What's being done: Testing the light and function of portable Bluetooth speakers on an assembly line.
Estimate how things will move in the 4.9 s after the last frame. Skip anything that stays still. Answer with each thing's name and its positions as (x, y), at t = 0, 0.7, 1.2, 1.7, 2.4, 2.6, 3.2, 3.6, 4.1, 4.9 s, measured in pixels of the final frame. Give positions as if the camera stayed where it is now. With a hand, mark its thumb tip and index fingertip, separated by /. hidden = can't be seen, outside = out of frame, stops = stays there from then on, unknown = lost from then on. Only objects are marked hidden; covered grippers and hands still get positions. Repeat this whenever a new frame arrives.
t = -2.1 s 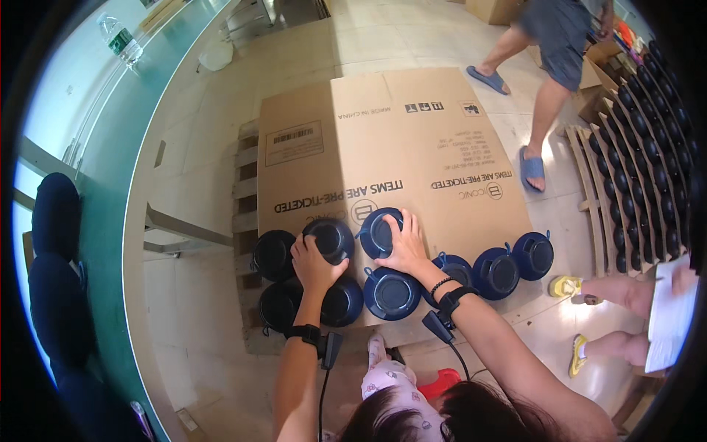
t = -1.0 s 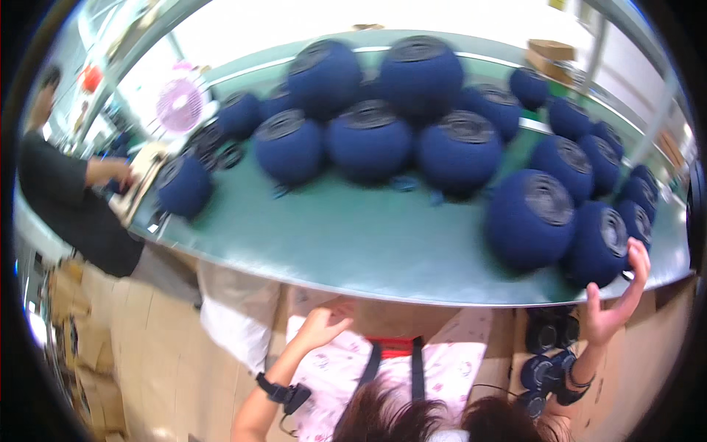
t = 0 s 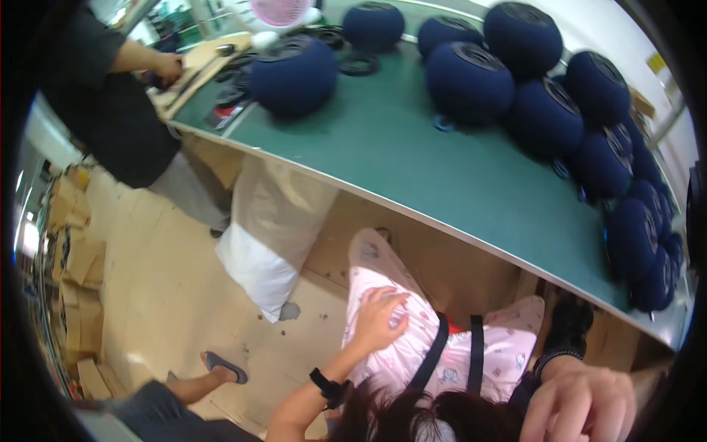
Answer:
navy round speaker with light ring: (631, 238) (631, 238) (631, 238) (631, 238) (606, 248) (583, 228) (526, 194) hidden hidden (487, 164)
navy round speaker with light ring: (654, 281) (654, 281) (654, 281) (652, 285) (641, 290) (635, 275) (603, 238) stops
navy round fabric speaker: (649, 154) (649, 154) (649, 154) (649, 154) (649, 154) (649, 154) (649, 154) (649, 154) (639, 151) (686, 218)
left hand: (409, 316)/(410, 297) (415, 318)/(419, 297) (424, 317)/(430, 295) (547, 283)/(574, 227) (585, 286)/(608, 190) (557, 275)/(566, 159) (497, 240)/(477, 141) (444, 197)/(415, 158) (394, 229)/(372, 197) (400, 237)/(398, 190)

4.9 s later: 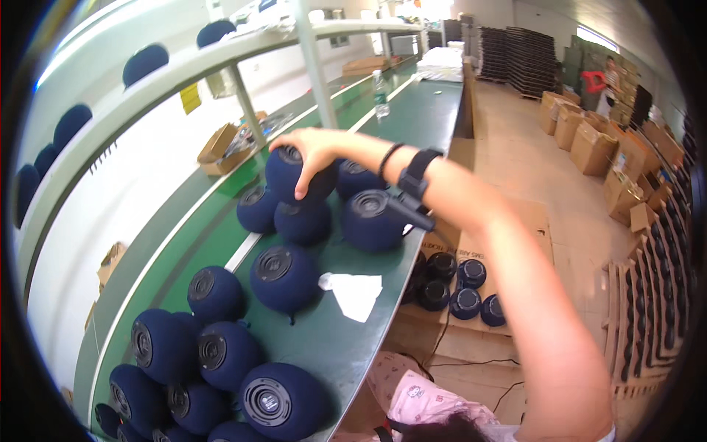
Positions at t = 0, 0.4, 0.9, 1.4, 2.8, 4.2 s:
navy round speaker with light ring: (235, 435) (236, 436) (237, 438) (239, 440) outside outside
navy round speaker with light ring: (284, 401) (284, 401) (284, 401) (284, 401) (281, 412) (307, 340)
navy round fabric speaker: (300, 172) (312, 179) (316, 180) (327, 179) stops
left hand: outside (287, 430)/(252, 404) (294, 412)/(252, 385) outside outside outside
right hand: (304, 193)/(275, 147) (310, 203)/(291, 154) (311, 207)/(300, 148) (397, 184)/(392, 166) (307, 422)/(284, 404) (356, 303)/(363, 309)

